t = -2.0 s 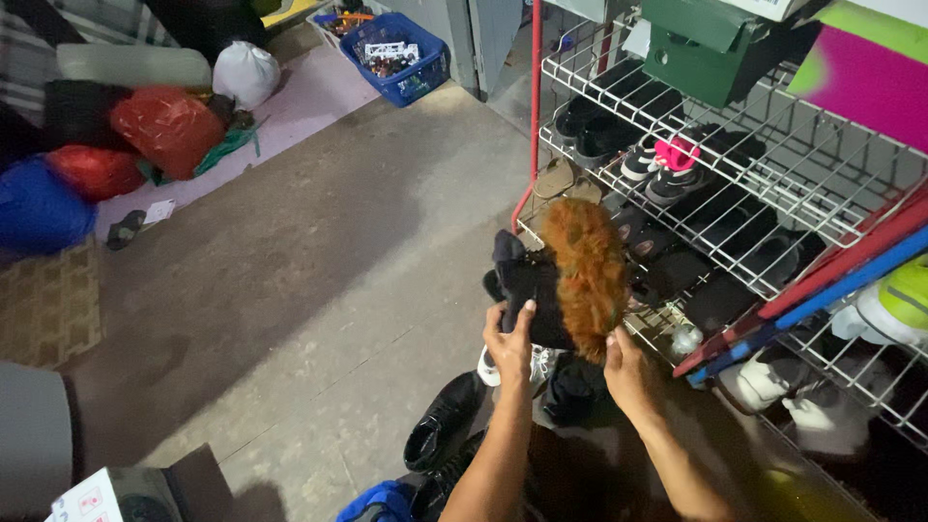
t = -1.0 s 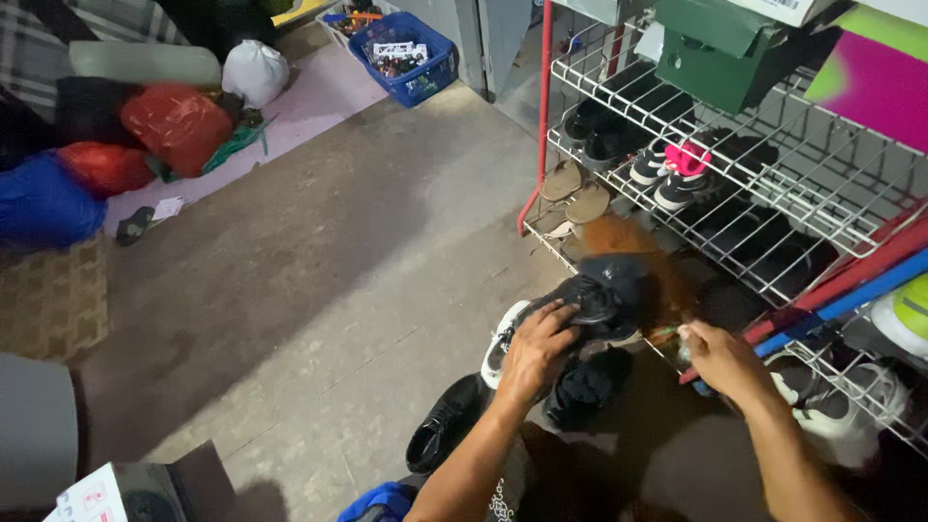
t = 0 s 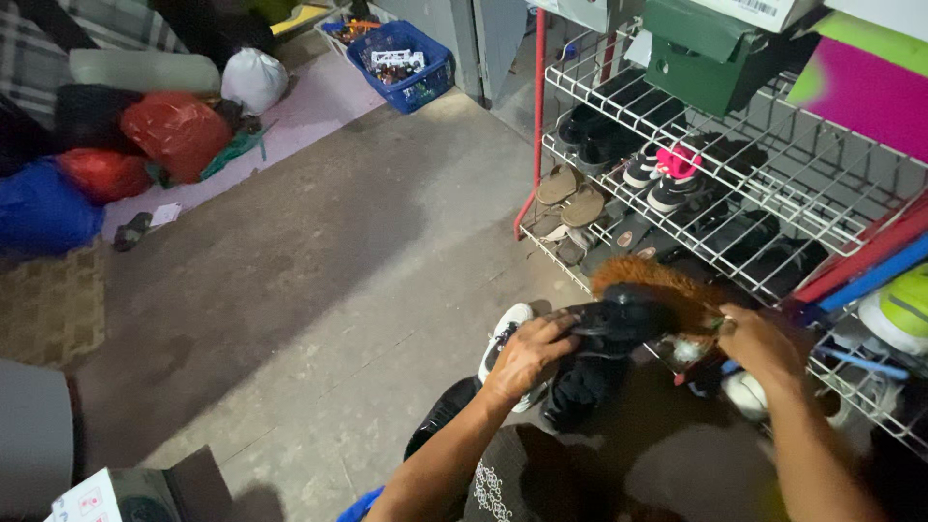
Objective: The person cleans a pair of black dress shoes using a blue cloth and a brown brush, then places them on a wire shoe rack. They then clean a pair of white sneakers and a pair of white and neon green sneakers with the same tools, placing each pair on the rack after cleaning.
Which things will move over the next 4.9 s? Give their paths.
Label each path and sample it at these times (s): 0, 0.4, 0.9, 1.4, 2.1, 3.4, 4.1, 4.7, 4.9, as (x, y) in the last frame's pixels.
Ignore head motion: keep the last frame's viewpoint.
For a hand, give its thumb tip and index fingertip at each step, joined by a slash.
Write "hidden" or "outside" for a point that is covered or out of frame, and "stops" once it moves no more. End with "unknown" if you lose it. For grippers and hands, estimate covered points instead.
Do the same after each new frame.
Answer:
black lace-up boot: (616, 322) (599, 301) (589, 290) (574, 291) (569, 296) (561, 292) (546, 287) (576, 289) (584, 295)
brown feather duster: (660, 287) (657, 266) (621, 265) (620, 282) (642, 268) (679, 272) (687, 346) (711, 351) (714, 283)
left hand: (561, 354)/(575, 341) (559, 336)/(565, 319) (553, 320)/(551, 301) (546, 314)/(542, 293) (537, 302)/(523, 293) (513, 301)/(500, 296) (477, 293)/(473, 286) (500, 302)/(488, 289) (511, 305)/(499, 292)
right hand: (722, 325)/(721, 298) (689, 320)/(687, 319) (647, 343)/(649, 327) (641, 351)/(643, 353) (654, 342)/(652, 343) (706, 355)/(708, 345) (704, 412)/(718, 408) (718, 411)/(748, 394) (701, 379)/(730, 337)

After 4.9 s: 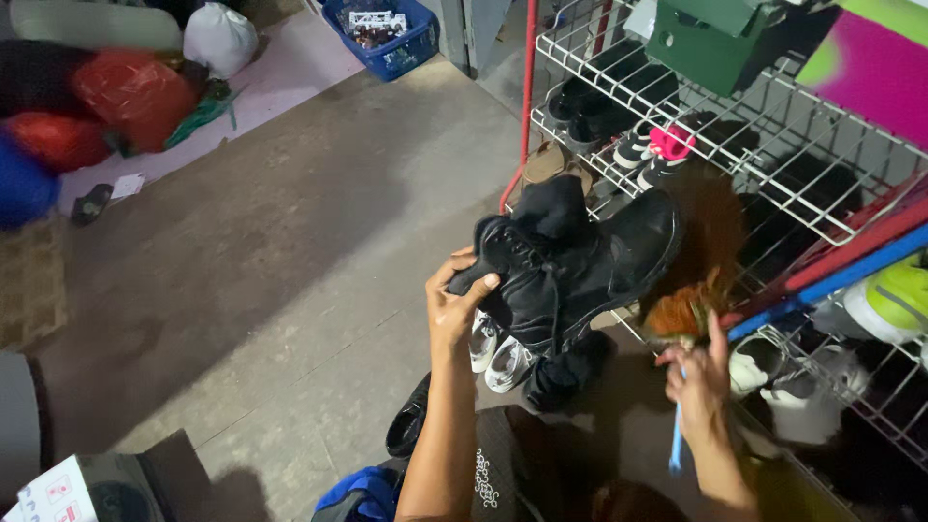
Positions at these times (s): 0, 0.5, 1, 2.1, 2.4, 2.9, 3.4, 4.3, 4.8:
black lace-up boot: (570, 271) (575, 273) (583, 275) (620, 373) (636, 422) (613, 428) (592, 437) (584, 433) (584, 433)
brown feather duster: (699, 261) (710, 168) (719, 167) (697, 310) (680, 375) (657, 408) (647, 417) (648, 418) (621, 394)
white sneaker with dark laces: (484, 342) (484, 342) (484, 342) (484, 342) (484, 342) (484, 342) (484, 342) (474, 345) (442, 323)
white sneaker with white laces: (509, 364) (509, 364) (509, 364) (509, 364) (509, 364) (509, 364) (509, 364) (508, 370) (475, 347)
left hand: (496, 280)/(484, 267) (505, 291)/(490, 275) (511, 304)/(497, 286) (599, 378)/(589, 352) (632, 420)/(618, 402) (602, 440)/(609, 426) (592, 399)/(576, 391) (488, 394)/(487, 382) (451, 371)/(445, 351)
right hand: (681, 355)/(710, 315) (631, 287)/(681, 253) (651, 269)/(685, 248) (708, 385)/(727, 368) (682, 431)/(698, 417) (653, 459)/(672, 455) (631, 441)/(644, 425) (638, 443)/(649, 433) (606, 428)/(616, 418)

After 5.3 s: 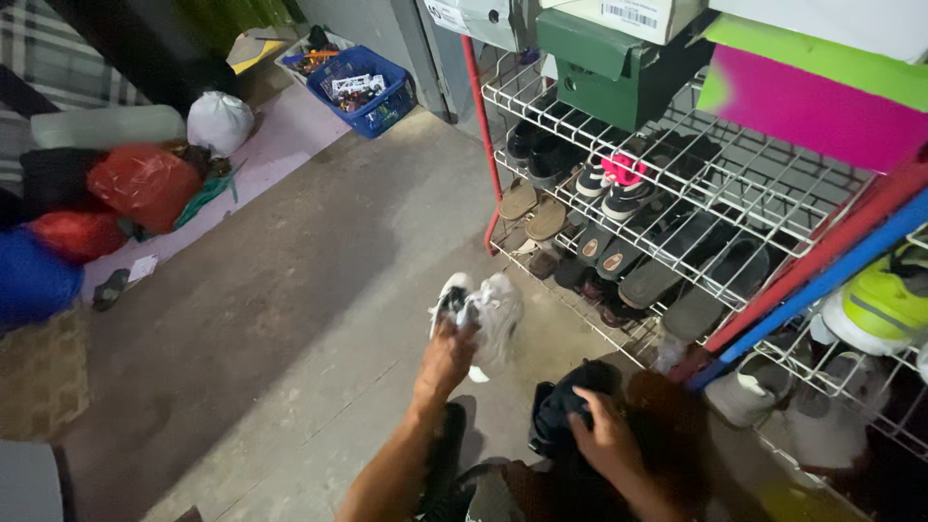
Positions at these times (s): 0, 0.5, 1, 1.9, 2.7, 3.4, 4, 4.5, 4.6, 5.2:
white sneaker with dark laces: (452, 309) (627, 238) (658, 248) (674, 251) (589, 268) (670, 251) (702, 218) (703, 220) (716, 238) (716, 238)
white sneaker with white laces: (494, 322) (697, 268) (717, 284) (718, 294) (656, 252) (729, 253) (744, 261) (742, 261) (763, 271) (763, 271)
left hand: (468, 344)/(475, 326) (630, 334)/(646, 295) (637, 330)/(651, 319) (626, 334)/(640, 303) (544, 312)/(551, 298) (613, 281)/(631, 264) (655, 264)/(663, 250) (670, 266)/(654, 231) (650, 268)/(634, 233) (589, 236)/(567, 194)
right hand: (573, 416)/(578, 389) (633, 340)/(686, 308) (648, 354)/(698, 331) (633, 350)/(688, 333) (645, 307)/(662, 276) (672, 294)/(721, 282) (669, 313)/(716, 302) (670, 315)/(720, 306) (681, 318)/(718, 309) (723, 337)/(756, 341)

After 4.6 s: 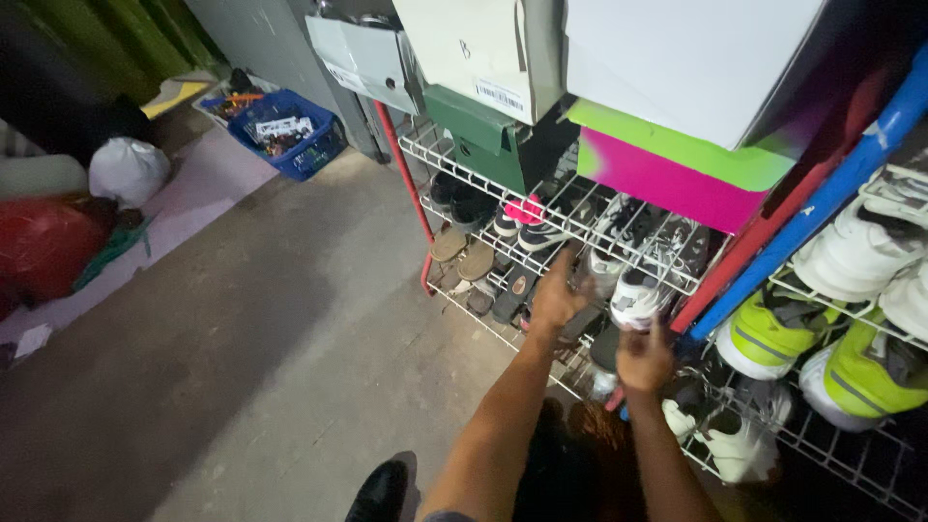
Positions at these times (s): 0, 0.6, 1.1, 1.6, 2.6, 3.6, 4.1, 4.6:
small black and pink sneaker: (544, 228) (544, 228) (558, 216) (561, 226) (571, 237) (587, 218) (602, 212) (602, 212)
small black and pink sneaker: (509, 219) hidden hidden hidden (539, 228) (558, 210) (567, 202) (567, 202)
left hand: (591, 277)/(574, 243) (535, 248)/(510, 209) (559, 248)/(537, 207) (558, 251)/(541, 217) (548, 248)/(529, 213) (590, 250)/(578, 226) (569, 359)/(561, 323) (573, 392)/(568, 362)
right hand: (625, 321)/(657, 310) (663, 338)/(691, 339) (663, 342)/(699, 342) (665, 345)/(699, 344) (676, 341)/(712, 338) (676, 333)/(711, 328) (679, 320)/(698, 310) (855, 243)/outside

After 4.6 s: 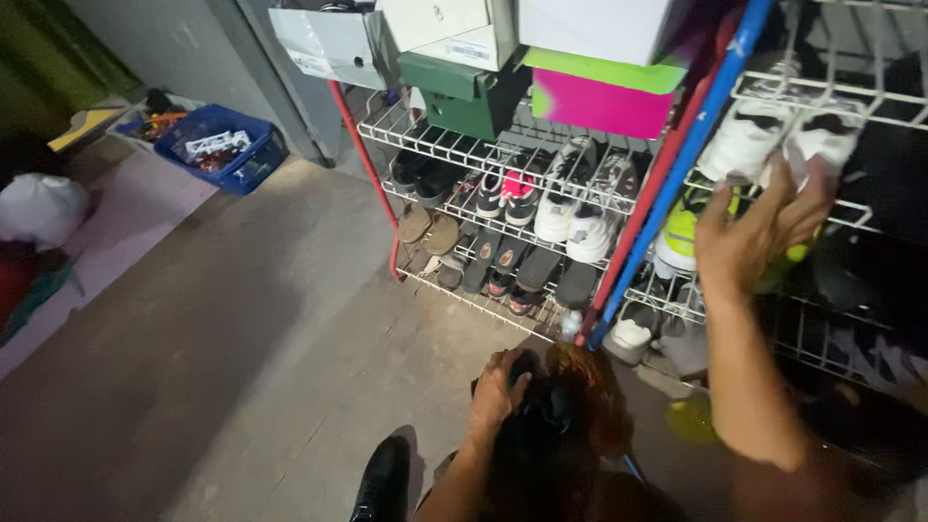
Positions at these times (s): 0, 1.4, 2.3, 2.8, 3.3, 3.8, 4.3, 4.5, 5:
grey and neon green sneaker: (679, 236) (679, 236) (679, 236) (679, 236) (679, 236) (679, 236) (679, 236) (679, 236) (666, 250)
grey and neon green sneaker: (783, 254) (783, 254) (783, 254) (783, 254) (783, 254) (783, 254) (783, 254) (783, 254) (741, 253)
left hand: (528, 376)/(519, 348) (554, 366)/(553, 343) (564, 370)/(564, 348) (564, 375)/(562, 351) (564, 375)/(561, 352) (569, 372)/(565, 349) (557, 376)/(553, 353) (544, 388)/(537, 366) (543, 393)/(537, 375)
right hand: (727, 197)/(772, 164) (724, 176)/(755, 151) (780, 187)/(809, 156) (884, 210)/outside (681, 231)/(726, 180) (699, 240)/(760, 194) (608, 328)/(613, 330) (621, 323)/(630, 306) (660, 249)/(695, 222)

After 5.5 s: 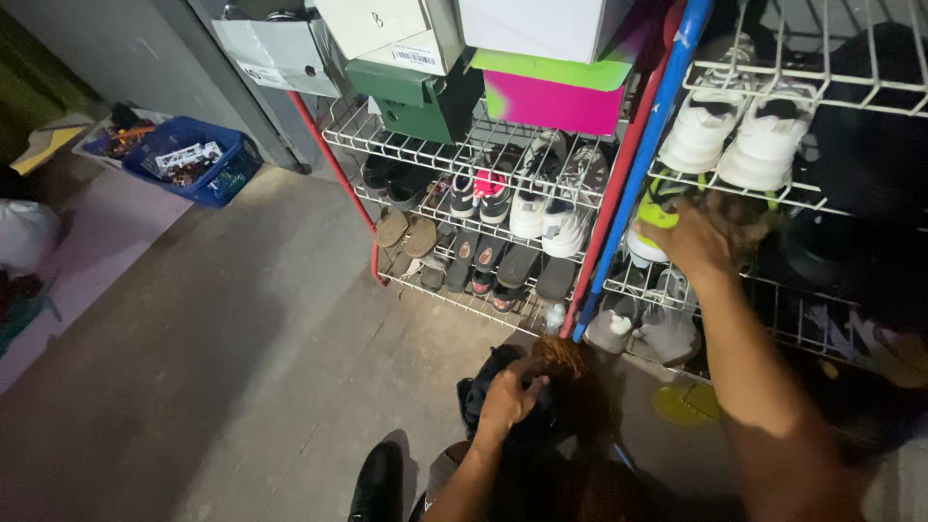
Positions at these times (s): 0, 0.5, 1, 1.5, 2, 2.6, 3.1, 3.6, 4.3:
brown feather duster: (577, 384) (577, 384) (577, 384) (577, 384) (577, 384) (593, 383) (598, 389) (547, 329) (484, 297)
grey and neon green sneaker: (657, 222) (663, 226) (638, 291) (488, 309) (439, 336) (382, 352) (372, 349) (362, 348) (372, 347)
grey and neon green sneaker: (737, 225) (739, 230) (696, 313) (530, 308) (481, 327) (421, 358) (412, 352) (404, 349) (410, 354)
left hand: (544, 378)/(540, 359) (551, 371)/(546, 349) (588, 363)/(590, 339) (541, 330)/(518, 331) (476, 333)/(461, 342) (413, 366)/(404, 370) (409, 365)/(396, 365) (402, 366)/(388, 363) (408, 366)/(400, 355)
right hand: (639, 235)/(672, 211) (656, 265)/(683, 241) (639, 374)/(659, 351) (548, 398)/(544, 368) (505, 395)/(494, 388) (601, 383)/(612, 367) (565, 405)/(574, 392) (574, 372)/(586, 357) (520, 328)/(519, 306)

